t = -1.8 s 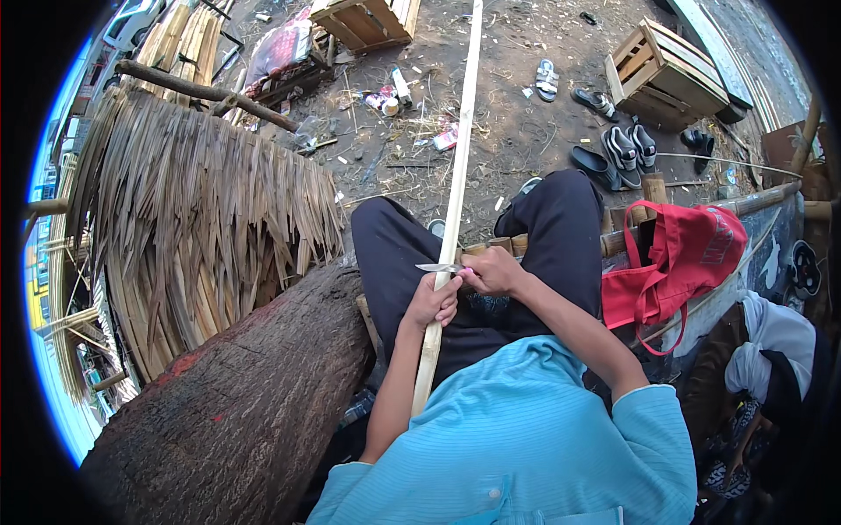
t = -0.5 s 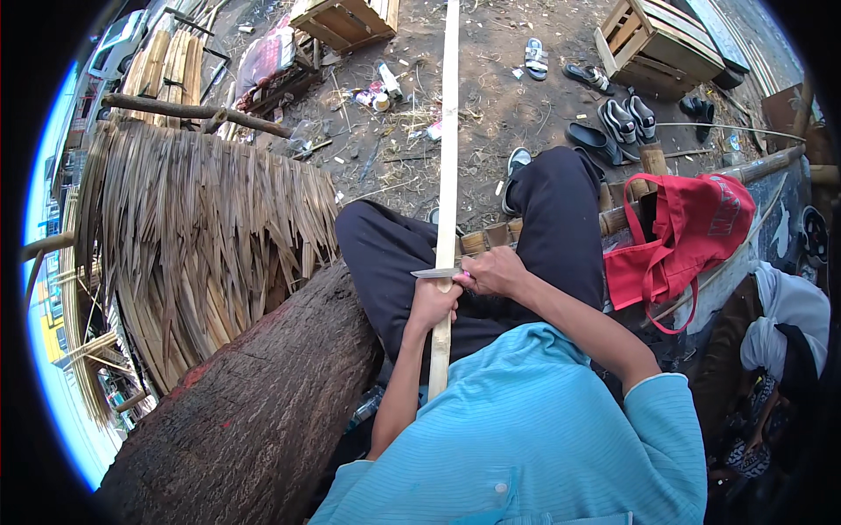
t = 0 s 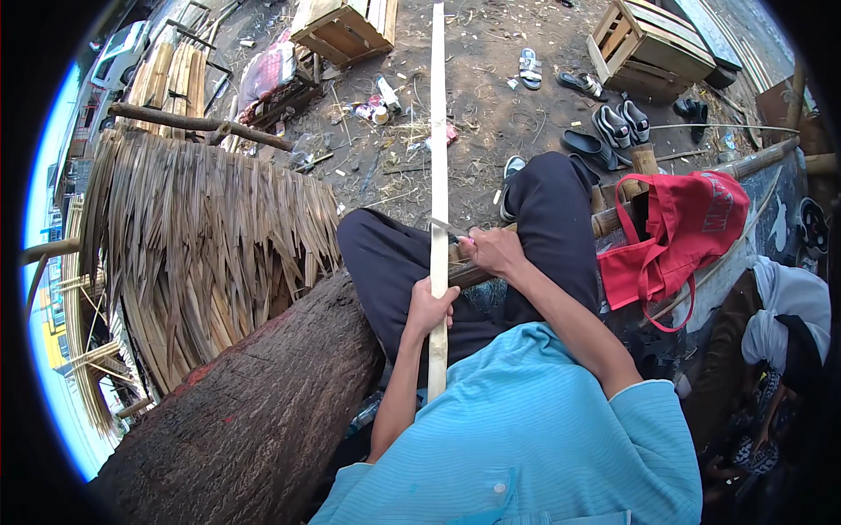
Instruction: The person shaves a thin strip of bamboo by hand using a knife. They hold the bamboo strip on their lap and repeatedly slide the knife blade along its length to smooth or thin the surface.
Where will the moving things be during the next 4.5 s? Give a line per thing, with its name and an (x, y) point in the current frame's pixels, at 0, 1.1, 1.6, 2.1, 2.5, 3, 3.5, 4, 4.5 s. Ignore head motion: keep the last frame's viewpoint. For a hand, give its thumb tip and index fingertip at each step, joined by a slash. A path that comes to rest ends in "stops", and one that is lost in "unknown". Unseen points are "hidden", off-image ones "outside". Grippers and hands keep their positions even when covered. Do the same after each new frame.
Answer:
pink-handled knife: (455, 231) (446, 276) (450, 256) (457, 225) (448, 261) (449, 268) (461, 228) (462, 218) (457, 229)
right hand: (457, 242)/(477, 244) (454, 278)/(475, 271) (456, 260)/(478, 257) (464, 226)/(481, 231) (457, 261)/(474, 258) (458, 268)/(479, 261) (467, 233)/(488, 236) (465, 234)/(484, 236) (467, 227)/(485, 231)

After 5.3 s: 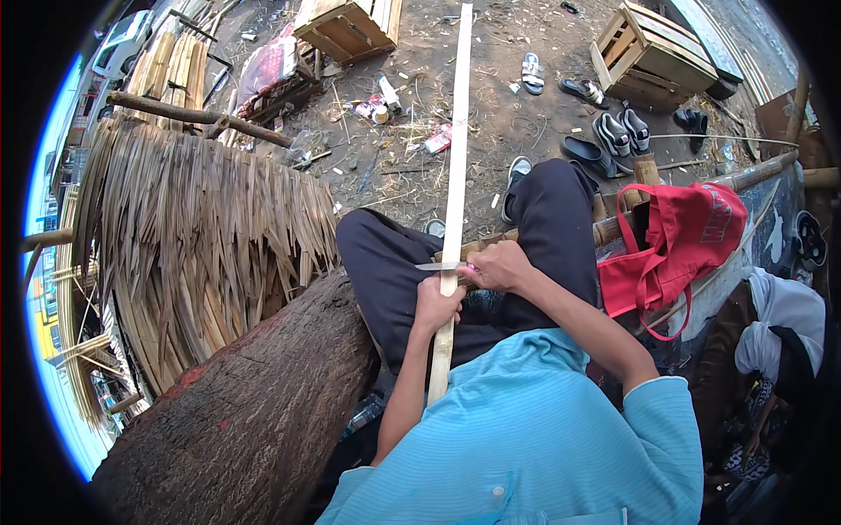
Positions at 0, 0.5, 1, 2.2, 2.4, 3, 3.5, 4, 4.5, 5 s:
pink-handled knife: (451, 266) (449, 264) (453, 261) (453, 254) (452, 268) (465, 244) (469, 239) (465, 241) (460, 235) (450, 245)
left hand: (463, 282)/(460, 280) (461, 282)/(458, 282) (463, 283)/(461, 280) (464, 284)/(460, 285) (466, 282)/(462, 282) (471, 280)/(465, 281) (472, 270)/(467, 278) (474, 257)/(473, 265) (449, 264)/(445, 269) (455, 261)/(450, 268)
right hand: (459, 265)/(481, 263) (458, 265)/(478, 264) (460, 262)/(482, 262) (460, 261)/(480, 261) (461, 265)/(480, 266) (467, 244)/(487, 250) (471, 241)/(484, 245) (467, 238)/(481, 244) (463, 239)/(474, 237) (456, 250)/(469, 246)

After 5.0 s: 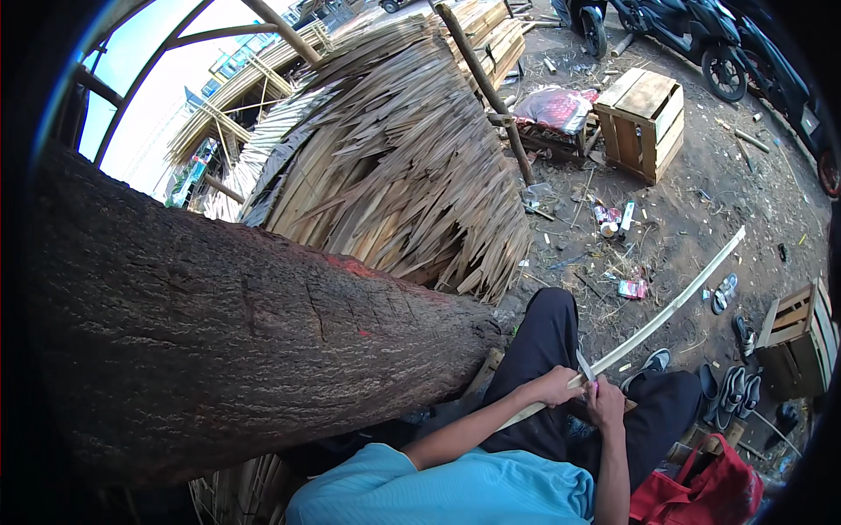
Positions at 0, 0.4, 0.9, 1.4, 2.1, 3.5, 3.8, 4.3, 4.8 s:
bamboo strip: (628, 346) (632, 347) (630, 344) (629, 345) (627, 347) (607, 342) (612, 337) stops
pink-handled knife: (587, 371) (595, 368) (586, 372) (597, 372) (580, 376) (589, 359) (572, 363) (602, 353) (577, 363)
left hand: (584, 385)/(574, 387) (584, 390)/(575, 388) (581, 396)/(577, 384) (582, 396)/(575, 386) (577, 379)/(568, 390) (565, 373)/(558, 383) (566, 374)/(558, 383) (561, 379)/(553, 386) (566, 381)/(557, 387)
right hand: (589, 379)/(597, 383) (594, 375)/(600, 381) (593, 377)/(598, 377) (599, 371)/(604, 378) (582, 380)/(591, 384) (585, 366)/(592, 374) (580, 373)/(588, 378) (603, 357)/(608, 369) (589, 367)/(597, 374)

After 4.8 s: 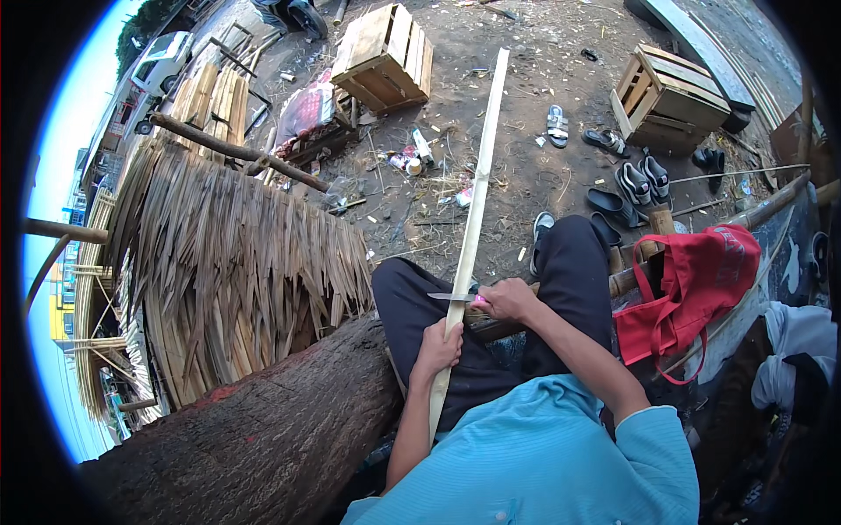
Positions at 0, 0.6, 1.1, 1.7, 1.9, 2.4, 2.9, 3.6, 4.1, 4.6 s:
pink-handled knife: (461, 298) (484, 235) (456, 311) (456, 313) (455, 318) (459, 299) (459, 304) (451, 317) (456, 296) (470, 278)
right hand: (473, 293)/(488, 289) (490, 239)/(502, 246) (469, 314)/(480, 309) (466, 316)/(476, 312) (464, 317)/(477, 311) (467, 304)/(485, 295) (467, 306)/(484, 298) (465, 319)/(479, 309) (467, 300)/(484, 295) (473, 282)/(489, 282)

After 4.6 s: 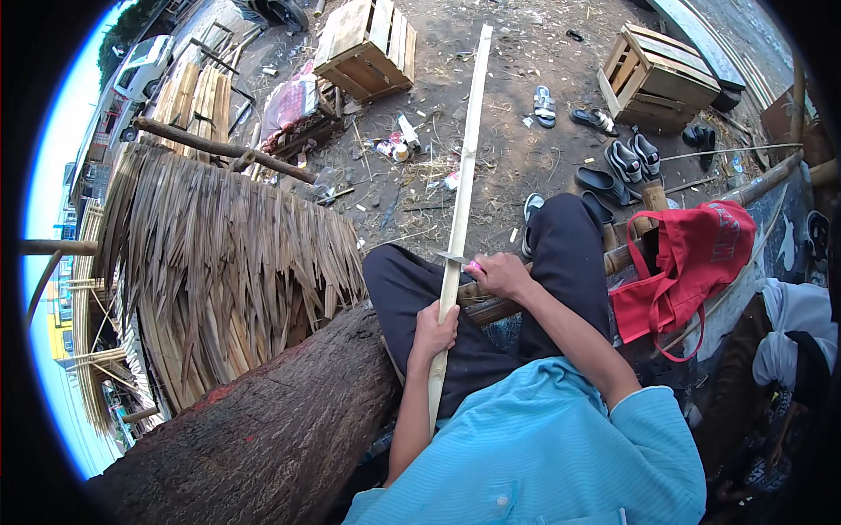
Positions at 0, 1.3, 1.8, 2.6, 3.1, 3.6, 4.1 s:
bamboo strip: (459, 231) (464, 238) (461, 232) (470, 231) (475, 231) (474, 220) (468, 222)
pink-handled knife: (463, 261) (445, 287) (459, 277) (471, 240) (489, 183) (491, 189) (476, 210)
left hand: (458, 303)/(456, 312) (457, 300)/(454, 304) (458, 301)/(453, 307) (459, 310)/(454, 319) (457, 323)/(453, 333) stops
right hand: (466, 265)/(482, 265) (461, 280)/(480, 280) (470, 278)/(486, 273) (471, 240)/(489, 245) (492, 185)/(509, 195) (493, 190)/(509, 200) (484, 206)/(502, 209)

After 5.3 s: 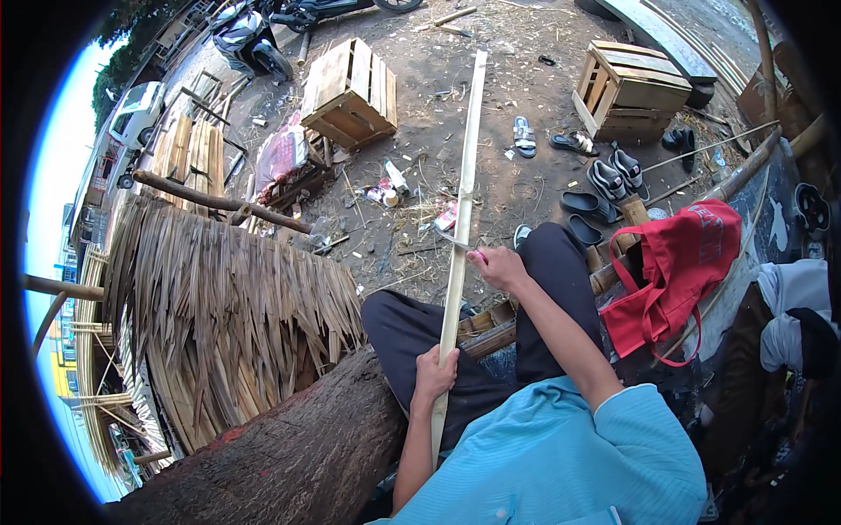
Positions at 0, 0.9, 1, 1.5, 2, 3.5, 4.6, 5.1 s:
bamboo strip: (460, 252) (446, 265) (444, 271) (432, 279) (436, 277) stops
pink-handled knife: (464, 247) (472, 257) (467, 262) (439, 340) (435, 342) (438, 350) (439, 329) (449, 298)
right hand: (468, 251)/(480, 258) (470, 252)/(472, 264) (466, 260)/(469, 269) (449, 341)/(459, 336) (444, 344)/(459, 334) (445, 351)/(456, 341) (451, 326)/(467, 320) (457, 289)/(476, 292)

